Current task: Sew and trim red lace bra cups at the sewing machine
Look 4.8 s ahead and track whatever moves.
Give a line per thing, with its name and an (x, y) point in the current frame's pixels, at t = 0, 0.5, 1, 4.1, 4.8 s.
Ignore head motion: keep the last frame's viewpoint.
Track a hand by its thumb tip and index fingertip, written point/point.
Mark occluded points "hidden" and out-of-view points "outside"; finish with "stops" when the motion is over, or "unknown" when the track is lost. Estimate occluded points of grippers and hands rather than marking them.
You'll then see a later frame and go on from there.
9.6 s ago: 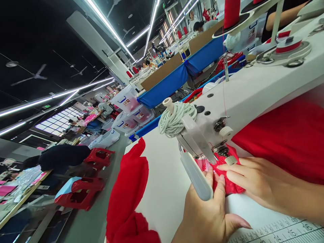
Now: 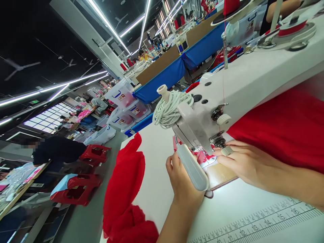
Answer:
red lace bra cup: (201, 156) (200, 156) (199, 156) (180, 192) (195, 206)
left hand: (192, 164)/(198, 158) (213, 180)/(209, 162) (219, 183)/(210, 162) (204, 209)/(205, 202) (179, 183)/(183, 186)
right hand: (238, 160)/(232, 172) (241, 166)/(228, 172) (236, 163)/(229, 172) unknown

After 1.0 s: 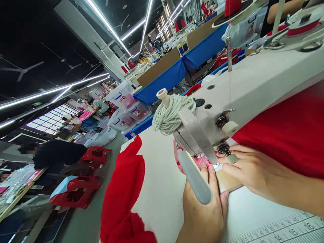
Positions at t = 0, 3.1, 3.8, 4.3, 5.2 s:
red lace bra cup: (201, 161) (182, 201) (199, 218) (207, 228) (223, 216)
left hand: (223, 192)/(213, 168) (209, 222)/(209, 213) (180, 191)/(185, 194) (182, 187)/(186, 193) (190, 194)/(185, 202)

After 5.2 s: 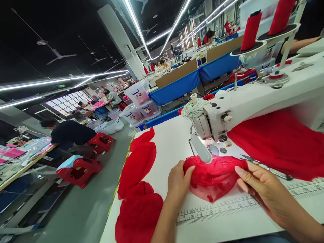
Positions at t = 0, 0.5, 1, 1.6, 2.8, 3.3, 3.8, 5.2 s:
red lace bra cup: (215, 177) (214, 172) (219, 173) (217, 180) (223, 172) (219, 204) (202, 205) (226, 200)
left hand: (194, 166)/(189, 171) (184, 155)/(189, 157) (186, 155)/(194, 156) (197, 159)/(204, 166) (186, 165)/(185, 167) (221, 206)/(215, 209) (196, 185)/(187, 174) (201, 174)/(209, 173)
right hand: (235, 166)/(243, 179) (248, 166)/(254, 175) (253, 165)/(254, 169) (225, 167)/(228, 179) (240, 189)/(234, 193) outside (229, 223)/(218, 221) (237, 169)/(229, 160)

